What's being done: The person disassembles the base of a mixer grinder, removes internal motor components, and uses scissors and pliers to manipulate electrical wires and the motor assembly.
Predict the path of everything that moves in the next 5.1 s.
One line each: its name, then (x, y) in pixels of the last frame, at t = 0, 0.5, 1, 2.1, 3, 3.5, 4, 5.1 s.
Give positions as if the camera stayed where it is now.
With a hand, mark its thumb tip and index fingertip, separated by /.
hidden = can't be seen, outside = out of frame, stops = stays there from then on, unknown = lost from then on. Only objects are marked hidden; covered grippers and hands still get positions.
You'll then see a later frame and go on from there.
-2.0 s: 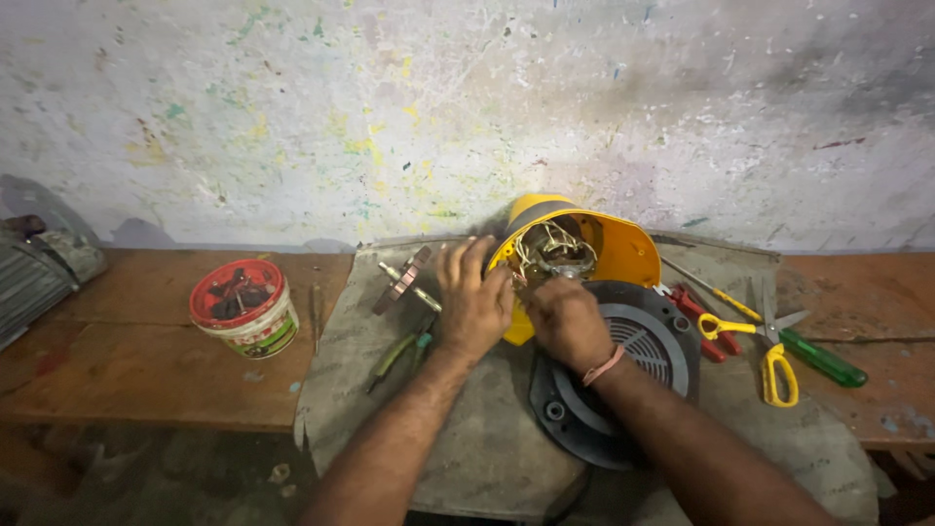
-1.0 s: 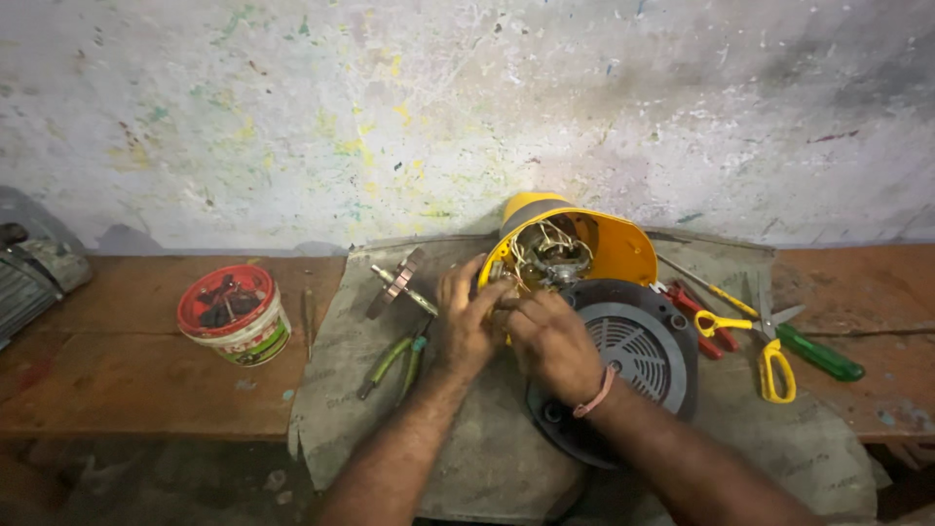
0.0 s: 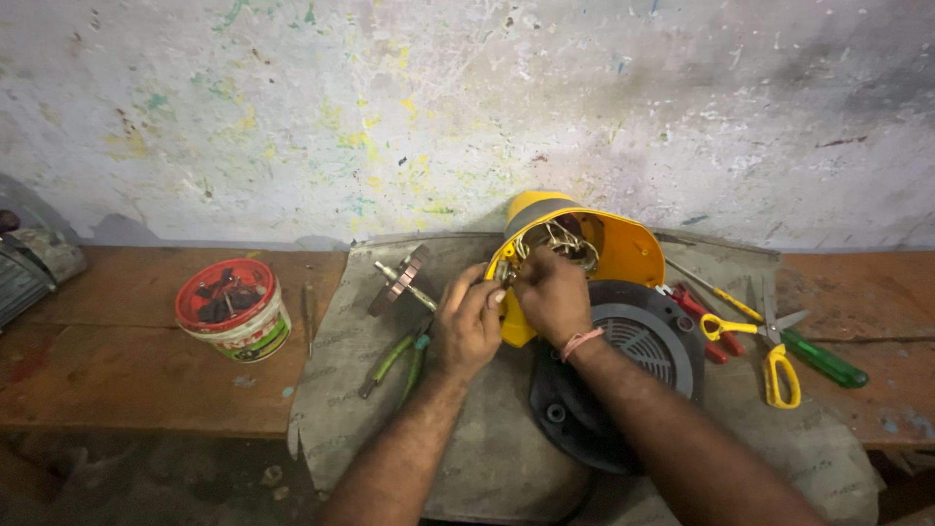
left hand: (498, 290)/(496, 280) (510, 308)/(513, 285) (516, 304)/(512, 289) (497, 291)/(495, 282) (498, 306)/(493, 298) stops
right hand: (520, 280)/(526, 275) (501, 271)/(507, 262) (522, 291)/(516, 265) (516, 287)/(510, 280) (519, 274)/(524, 273) (512, 271)/(518, 263) (533, 310)/(516, 277) (518, 281)/(516, 271)

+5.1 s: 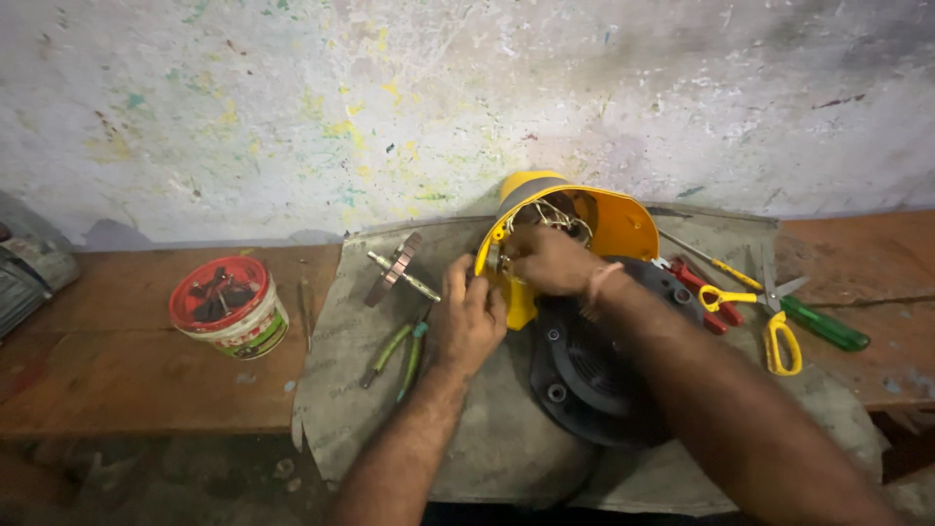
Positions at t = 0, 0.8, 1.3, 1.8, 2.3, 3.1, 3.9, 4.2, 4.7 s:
red-handled cutting pliers: (701, 291) (701, 291) (700, 295) (705, 294) (757, 306) (554, 303) (536, 301) (537, 304) (547, 320)
yellow-handled scissors: (767, 307) (767, 307) (799, 306) stops
right hand: (507, 265)/(506, 255) (753, 325)/(786, 316) (735, 330)/(747, 303) (725, 313)/(734, 306) (734, 320)/(737, 302) (563, 345)/(558, 322) (534, 331)/(542, 312) (534, 332)/(546, 308) (548, 349)/(555, 332)

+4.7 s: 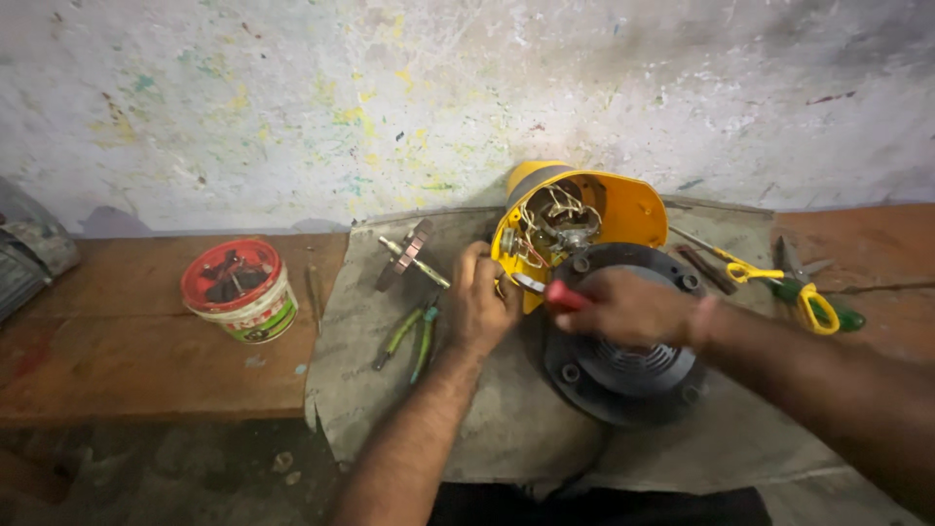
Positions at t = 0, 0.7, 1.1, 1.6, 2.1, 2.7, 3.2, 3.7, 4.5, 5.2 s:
red-handled cutting pliers: (561, 295) (702, 276) stops
left hand: (505, 276)/(496, 266) (516, 280)/(503, 268) (517, 257)/(497, 261) (499, 273)/(485, 261) (470, 288)/(461, 289) (471, 277)/(476, 261) (504, 260)/(512, 233) (518, 249)/(515, 243) (513, 242)/(510, 231) (512, 243)/(510, 231)
right hand: (562, 323)/(567, 308) (697, 220)/(706, 212) (486, 198)/(498, 194) (475, 210)/(495, 213) (476, 210)/(486, 201) (536, 280)/(523, 263) (534, 257)/(533, 249) (531, 237)/(535, 237) (522, 246)/(526, 234) (524, 242)/(520, 231)

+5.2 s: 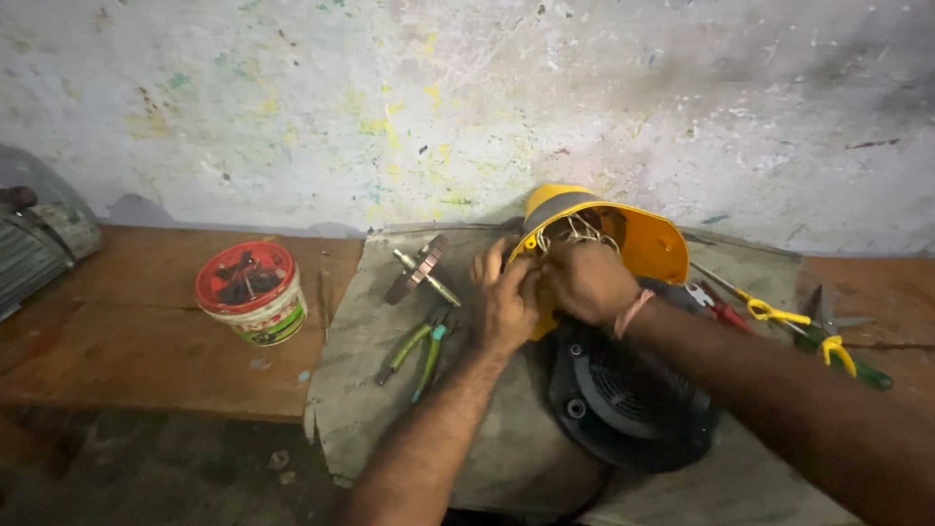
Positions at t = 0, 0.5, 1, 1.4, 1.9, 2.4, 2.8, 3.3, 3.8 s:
right hand: (547, 272)/(544, 260) (568, 289)/(550, 266) (569, 281)/(553, 256) (546, 259)/(550, 268) (552, 298)/(537, 276) (539, 276)/(547, 252) (563, 267)/(562, 243) (551, 284)/(544, 266) (564, 269)/(562, 239)

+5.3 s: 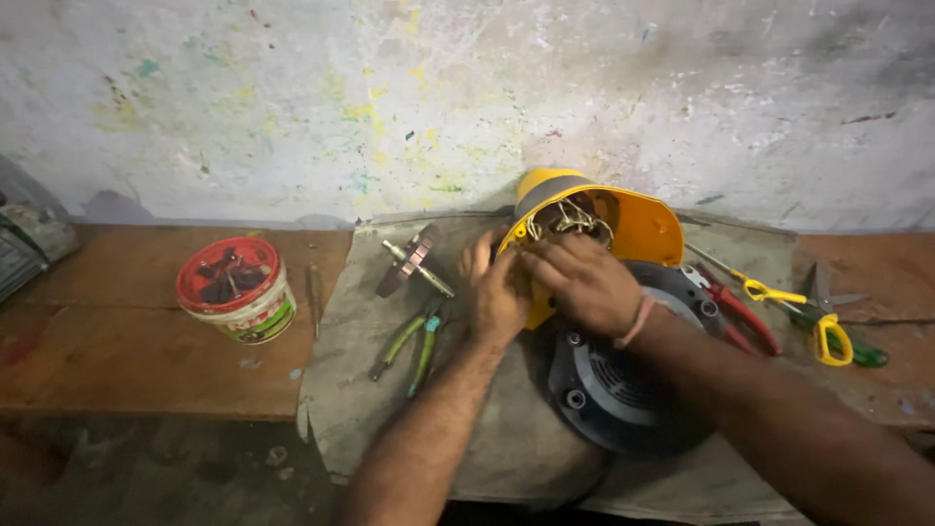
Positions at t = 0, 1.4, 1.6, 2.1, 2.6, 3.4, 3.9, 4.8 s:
yellow mixer grinder housing with motor: (590, 234) (597, 240) (597, 240) (612, 240) (610, 241) (601, 236) stops
left hand: (524, 259)/(521, 244) (500, 286)/(496, 258) (518, 289)/(521, 267) (533, 287)/(543, 259) (532, 278)/(540, 265) (535, 299)/(537, 262) (540, 298)/(540, 287) (535, 302)/(534, 294)
right hand: (549, 285)/(529, 256) (716, 213)/(721, 205) (726, 235)/(723, 237) (703, 264)/(704, 262) stops

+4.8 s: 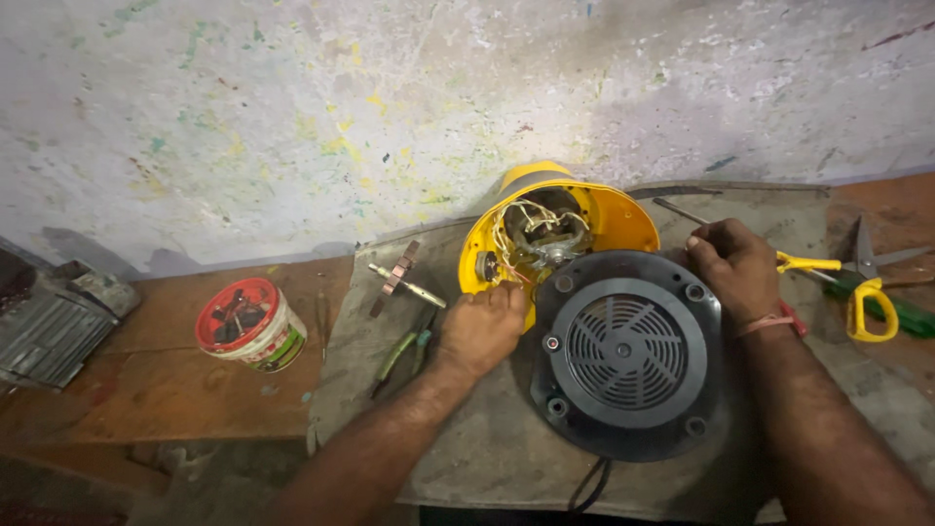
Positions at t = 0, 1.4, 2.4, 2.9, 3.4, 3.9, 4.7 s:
left hand: (510, 308)/(509, 301) (480, 291)/(484, 266) (466, 295)/(475, 263) (475, 296)/(486, 279) stops
right hand: (697, 242)/(700, 239) (511, 330)/(521, 306) (495, 290)/(501, 288) (499, 291)/(501, 291) (499, 293)/(504, 293) (499, 292)/(507, 295) (495, 291)/(498, 282)

